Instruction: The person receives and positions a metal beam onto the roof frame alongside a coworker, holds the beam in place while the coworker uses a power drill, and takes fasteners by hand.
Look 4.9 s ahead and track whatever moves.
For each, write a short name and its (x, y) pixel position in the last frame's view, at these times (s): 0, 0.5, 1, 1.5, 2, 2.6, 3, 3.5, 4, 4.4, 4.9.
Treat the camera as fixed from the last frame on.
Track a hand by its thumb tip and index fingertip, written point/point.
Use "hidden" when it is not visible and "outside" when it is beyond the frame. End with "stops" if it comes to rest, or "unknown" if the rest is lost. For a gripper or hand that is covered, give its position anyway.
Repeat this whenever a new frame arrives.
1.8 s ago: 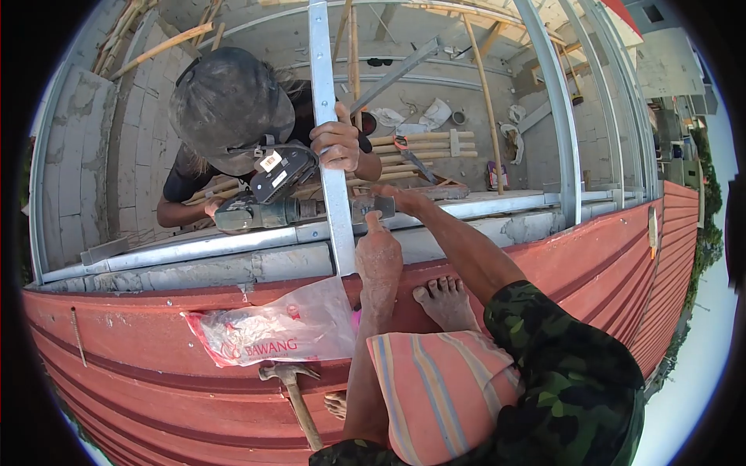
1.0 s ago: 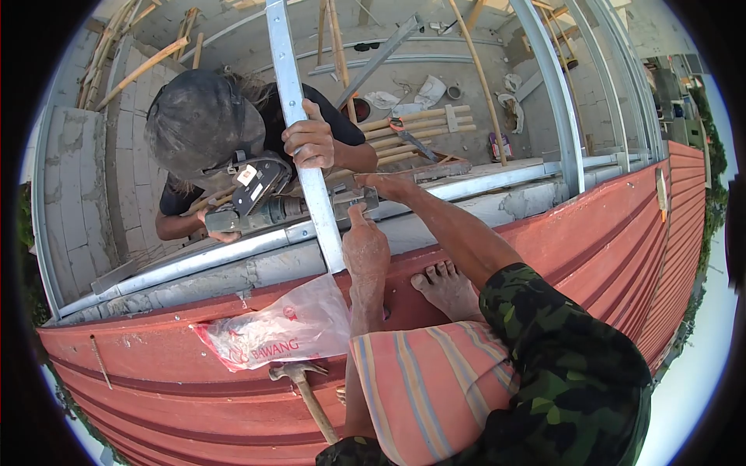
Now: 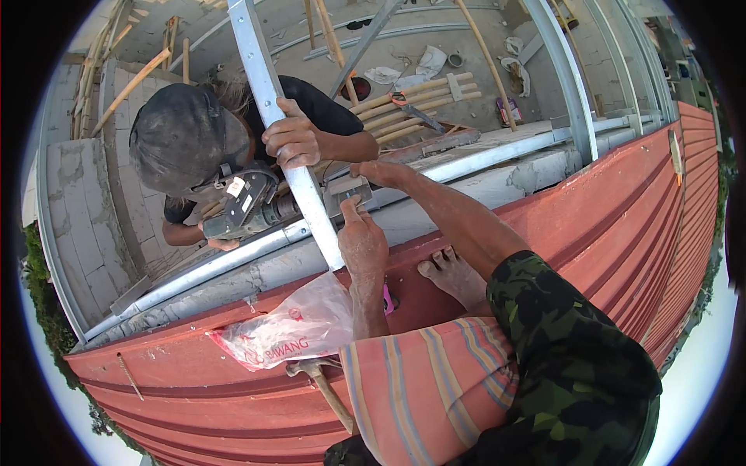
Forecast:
short grey metal channel piece: (346, 192) (347, 194) (350, 196) (353, 193) stops
left hand: (362, 211)/(357, 201) (362, 211)/(357, 202) (361, 210)/(355, 203) (361, 214)/(352, 203) (359, 214)/(353, 202) (356, 217)/(347, 205) (324, 214)/(299, 231) (330, 209)/(305, 229) (328, 206)/(308, 227) stops
right hand: (355, 172)/(351, 174) (356, 171)/(350, 174) (358, 171)/(353, 176) (359, 173)/(354, 174) (364, 176)/(359, 176) (370, 181)/(362, 178) (367, 178)/(354, 173) (367, 182)/(360, 177) (367, 180)/(358, 174) (357, 179)/(349, 178) (355, 183)/(344, 179)

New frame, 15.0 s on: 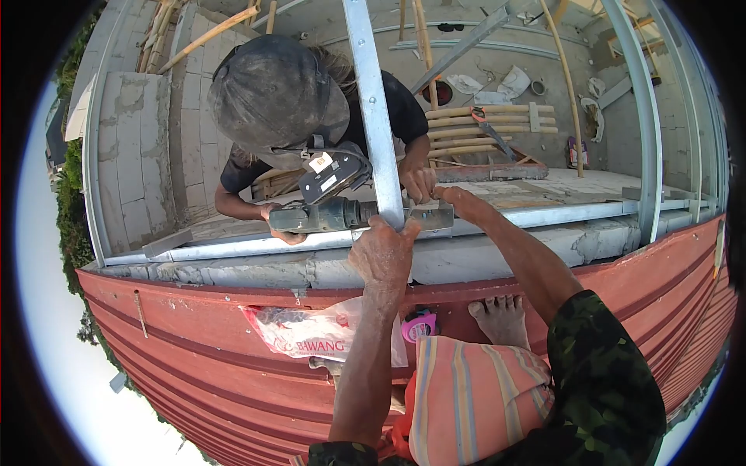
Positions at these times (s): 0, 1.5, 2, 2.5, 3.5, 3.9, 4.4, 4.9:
small metal screw: hidden hidden hidden (371, 240) (279, 300) (292, 303) (296, 301) (285, 294)
left hand: (411, 223)/(382, 232) (405, 230)/(381, 228) (409, 225)/(383, 233) (389, 229)/(381, 232) (285, 298)/(288, 297) (299, 302)/(302, 299) (304, 301)/(305, 297) (286, 300)/(287, 298)
right hand: (442, 201)/(435, 197) (449, 199)/(440, 195) (437, 202)/(429, 201) (444, 196)/(431, 193) (458, 173)/(457, 178) (457, 190)/(455, 199) (454, 191)/(452, 202) (449, 195)/(453, 176)

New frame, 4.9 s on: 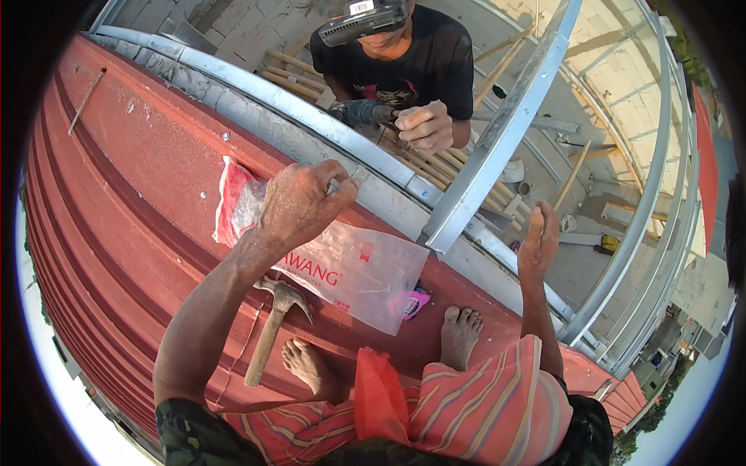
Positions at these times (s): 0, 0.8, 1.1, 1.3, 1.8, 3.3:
small metal screw: (346, 181) (365, 148) (347, 161) (358, 152) (387, 128) hidden
left hand: (352, 187)/(337, 186) (329, 120)/(364, 139) (330, 119)/(364, 140) (329, 115)/(365, 136) (323, 106)/(357, 125) (477, 223)/(464, 204)
right hand: (536, 212)/(540, 203) (461, 173)/(475, 146) (512, 177)/(525, 159) (528, 190)/(535, 177) (528, 197)/(509, 200) (533, 190)/(510, 188)

